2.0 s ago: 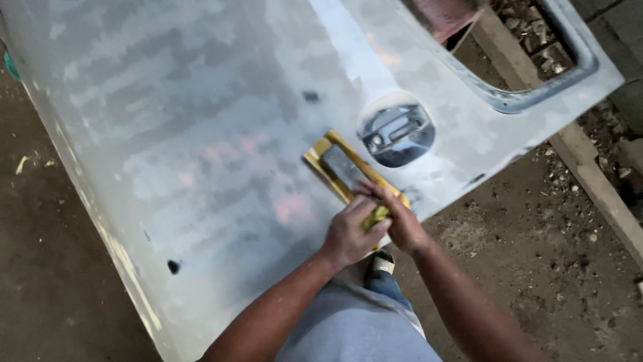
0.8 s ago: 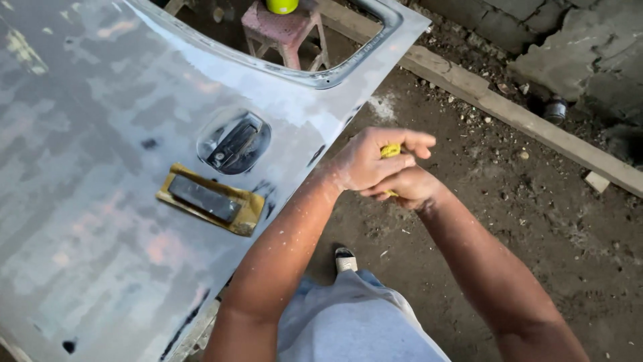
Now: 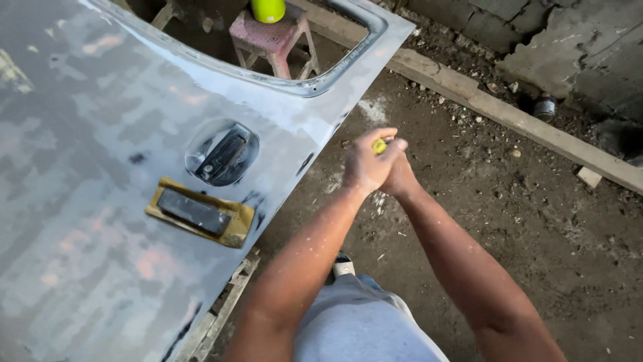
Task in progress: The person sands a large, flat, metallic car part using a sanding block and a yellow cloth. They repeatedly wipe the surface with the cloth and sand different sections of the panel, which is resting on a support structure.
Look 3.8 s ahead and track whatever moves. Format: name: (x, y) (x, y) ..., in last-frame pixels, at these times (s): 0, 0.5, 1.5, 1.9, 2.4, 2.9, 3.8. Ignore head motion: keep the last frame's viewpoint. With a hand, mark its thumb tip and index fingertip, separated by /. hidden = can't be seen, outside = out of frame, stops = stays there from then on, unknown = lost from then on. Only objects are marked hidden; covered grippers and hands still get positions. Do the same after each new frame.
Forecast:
sanding block with yellow sandpaper: (197, 213) (197, 213) (197, 213) (197, 213) (197, 213) (201, 205) (226, 98)
yellow and grey cloth: (380, 148) (396, 181) (379, 150) (305, 173) (151, 226) (139, 212) (161, 170)
left hand: (402, 141)/(393, 126) (414, 193)/(440, 177) (392, 134)/(388, 138) (309, 176)/(303, 162) (142, 249)/(135, 224) (149, 231)/(133, 212) (180, 180)/(157, 161)
right hand: (365, 161)/(366, 154) (386, 218)/(376, 205) (362, 178)/(369, 169) (312, 187)/(312, 165) (162, 197)/(157, 196) (174, 233)/(157, 193) (210, 106)/(192, 86)

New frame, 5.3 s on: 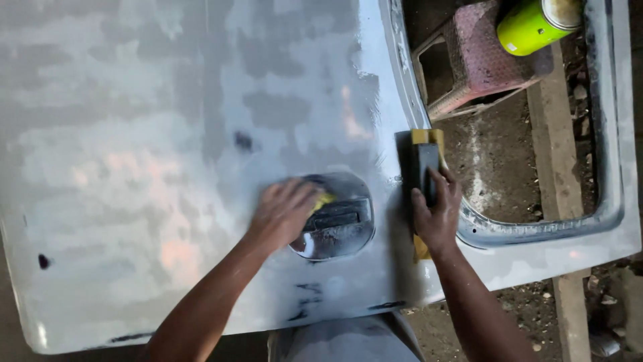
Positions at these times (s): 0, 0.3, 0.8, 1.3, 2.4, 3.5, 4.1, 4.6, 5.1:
sanding block with yellow sandpaper: (428, 191) (410, 193) (423, 204) (434, 235) (237, 246) (187, 262) (181, 272) (187, 266) (216, 206)
yellow and grey cloth: (318, 195) (319, 196) (326, 193) (361, 242) (289, 244) (235, 228) (306, 293) (233, 264) (370, 160)
left hand: (303, 214)/(318, 188) (319, 209)/(322, 196) (367, 204)/(363, 192) (362, 259)/(369, 242) (254, 267)/(232, 232) (200, 269)/(181, 244) (192, 278)/(174, 251) (200, 272)/(180, 247) (231, 216)/(209, 193)
right hand: (417, 192)/(432, 168) (399, 199)/(413, 174) (414, 202)/(427, 178) (427, 233)/(450, 215) (291, 259)/(300, 241) (233, 260)/(229, 230) (321, 296)/(327, 272) (230, 297)/(237, 266) (367, 184)/(380, 154)

